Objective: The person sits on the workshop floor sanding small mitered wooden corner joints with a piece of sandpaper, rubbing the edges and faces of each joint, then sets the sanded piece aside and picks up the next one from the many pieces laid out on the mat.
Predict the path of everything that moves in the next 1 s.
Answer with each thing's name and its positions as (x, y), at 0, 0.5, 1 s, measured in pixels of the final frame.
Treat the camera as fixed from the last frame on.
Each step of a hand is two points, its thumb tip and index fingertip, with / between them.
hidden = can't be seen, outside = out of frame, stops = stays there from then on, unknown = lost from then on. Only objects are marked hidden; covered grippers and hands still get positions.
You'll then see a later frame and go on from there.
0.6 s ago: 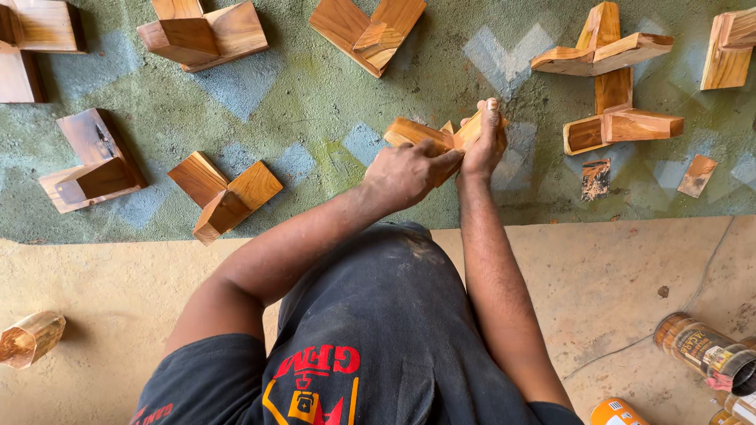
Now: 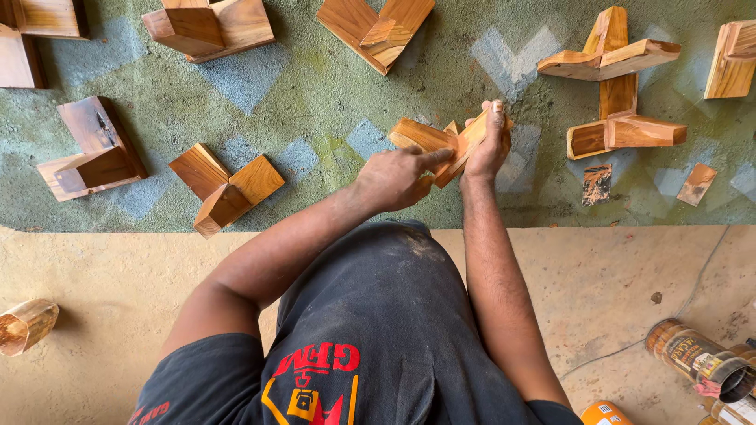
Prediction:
mitered wooden corner joint: (449, 148) (465, 154) (458, 163)
left hand: (425, 183)/(445, 157) (409, 182)/(418, 172) (421, 185)/(426, 158)
right hand: (502, 107)/(490, 102) (522, 158)/(491, 143) (514, 170)/(494, 155)

